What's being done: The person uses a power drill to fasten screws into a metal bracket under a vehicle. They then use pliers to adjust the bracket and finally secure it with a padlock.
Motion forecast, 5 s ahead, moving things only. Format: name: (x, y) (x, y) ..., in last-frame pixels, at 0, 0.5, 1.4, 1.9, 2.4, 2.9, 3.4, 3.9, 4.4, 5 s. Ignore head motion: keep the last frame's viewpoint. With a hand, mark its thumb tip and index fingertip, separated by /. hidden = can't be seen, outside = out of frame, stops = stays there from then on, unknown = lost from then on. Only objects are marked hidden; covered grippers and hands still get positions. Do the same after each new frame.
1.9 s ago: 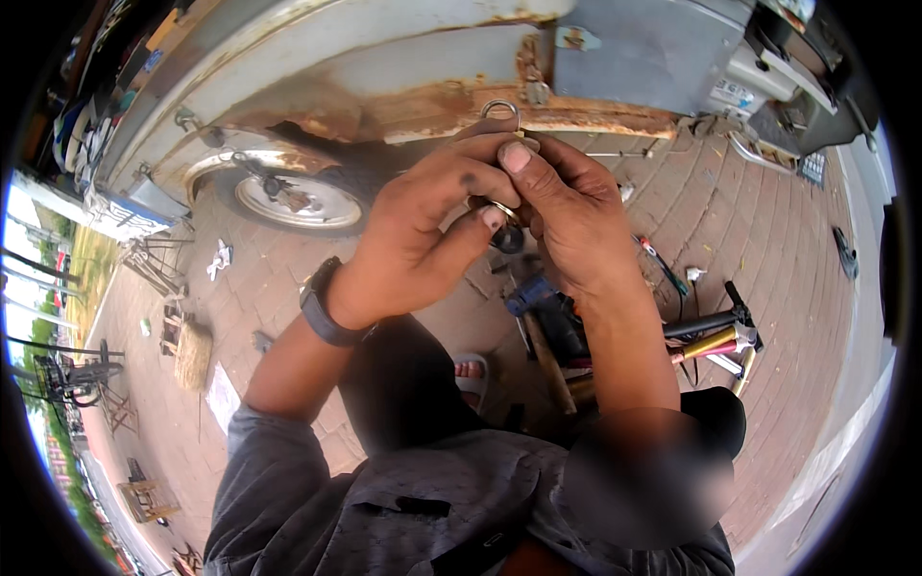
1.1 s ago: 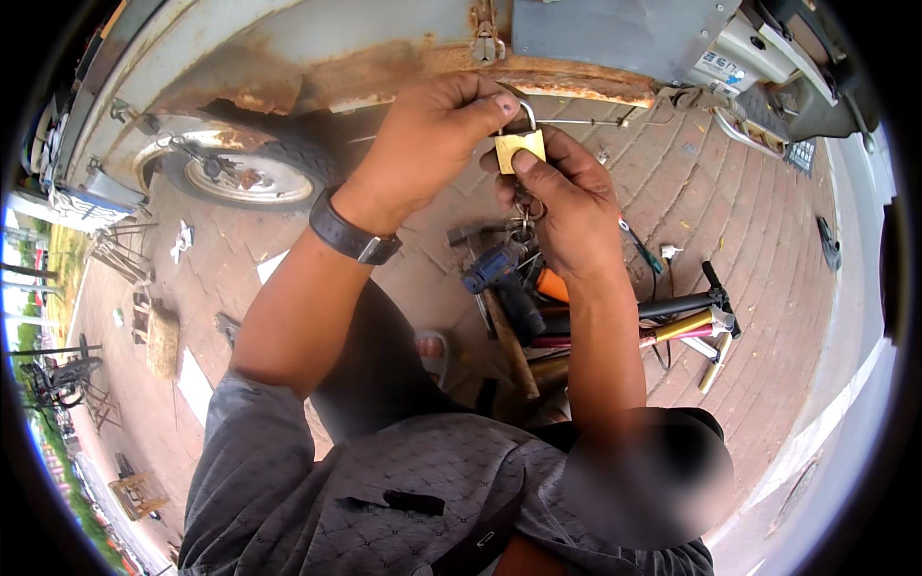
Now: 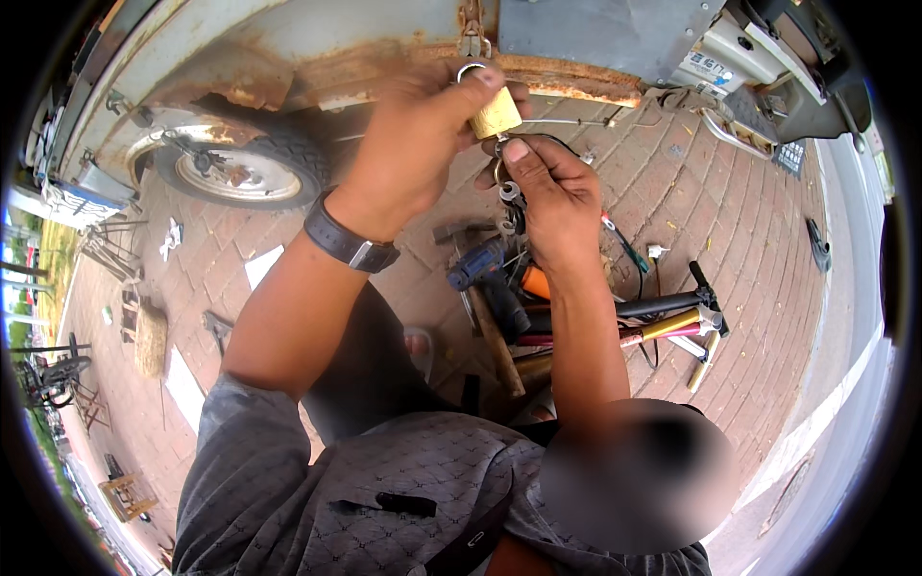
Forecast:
brass padlock: (493, 109) (505, 103) (518, 138) (517, 149) (501, 206) (483, 267) hidden hidden hidden hidden
bunch of keys on rings: (509, 187) (520, 198) (525, 177) (506, 206) (475, 334) outside hidden hidden hidden hidden
left hand: (488, 74)/(505, 83) (525, 108)/(534, 112) (511, 104)/(521, 111) (501, 93)/(518, 106) (514, 171)/(508, 172) (464, 258)/(479, 269) (155, 552)/outside unknown
right hand: (509, 145)/(491, 144) (536, 138)/(507, 154) (490, 157)/(522, 133) (518, 162)/(479, 163) (499, 210)/(501, 210) (459, 310)/(484, 296) unknown

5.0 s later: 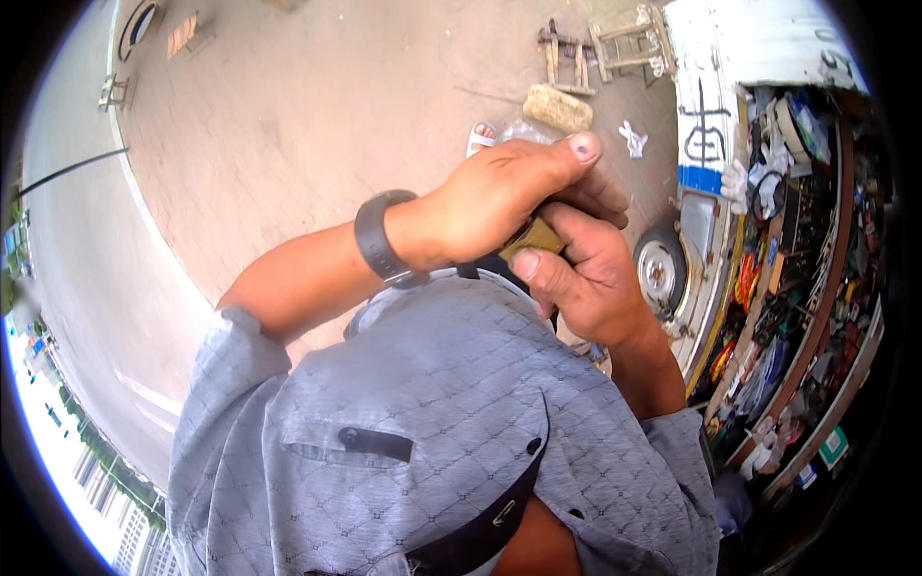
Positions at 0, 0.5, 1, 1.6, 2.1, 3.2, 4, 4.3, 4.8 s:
brass padlock: (532, 239) outside hidden hidden hidden hidden hidden hidden hidden
left hand: (591, 134)/(610, 202) outside unknown
right hand: (522, 258)/(514, 246) outside unknown

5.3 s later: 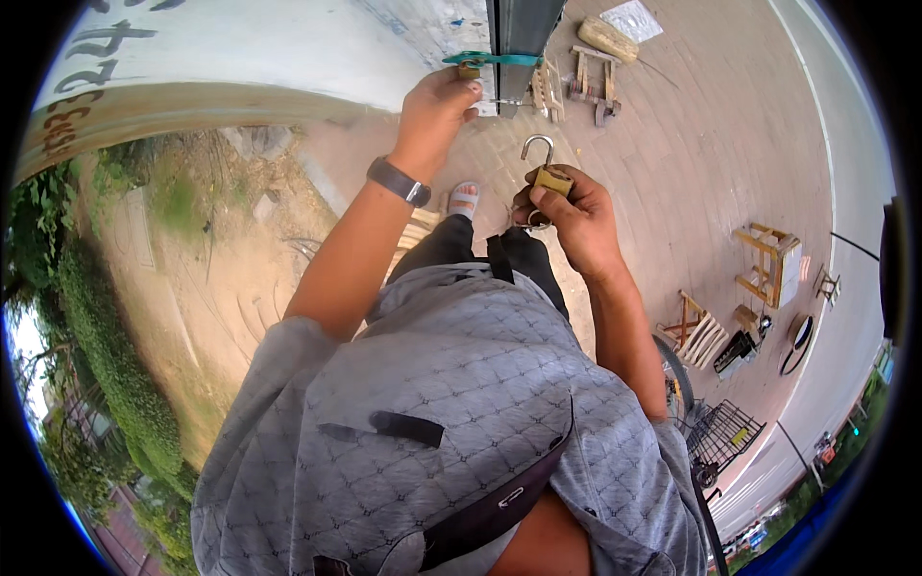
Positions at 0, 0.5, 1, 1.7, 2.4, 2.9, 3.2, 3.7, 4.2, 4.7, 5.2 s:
brass padlock: (552, 179) (530, 166) (564, 162) (584, 182) (586, 201) stops
bunch of keys on rings: (530, 217) (497, 206) (506, 189) (526, 181) (536, 190) stops
left hand: (476, 85)/(471, 78) (483, 89)/(487, 87) (494, 161)/(515, 185) (508, 160)/(523, 171) (515, 178)/(525, 175) (509, 167)/(523, 162) (504, 168)/(528, 160) (500, 172)/(529, 159) (501, 173)/(530, 160) (501, 161)/(526, 158) (501, 164)/(525, 158)
right hand: (537, 189)/(528, 184) (520, 173)/(510, 162) (572, 170)/(543, 151) (594, 191)/(574, 172) (580, 201)/(566, 191) (567, 197)/(562, 188) (571, 200)/(568, 191) stops

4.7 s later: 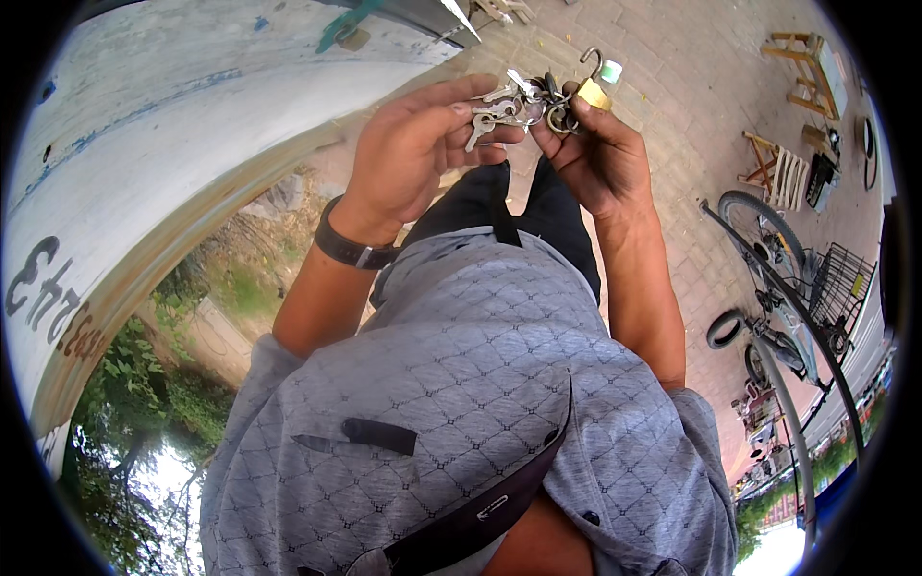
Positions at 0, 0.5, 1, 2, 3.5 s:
brass padlock: (594, 94) (592, 95) (593, 97) (599, 106) (622, 85)
bunch of keys on rings: (519, 107) (518, 108) (525, 111) (532, 117) (583, 103)
left hand: (460, 106)/(492, 82) (463, 109)/(490, 83) (470, 110)/(487, 92) (488, 130)/(493, 110) (541, 57)/(545, 55)
right hand: (581, 100)/(568, 88) (579, 103)/(566, 88) (582, 106)/(567, 90) (588, 116)/(571, 100) (620, 90)/(586, 97)

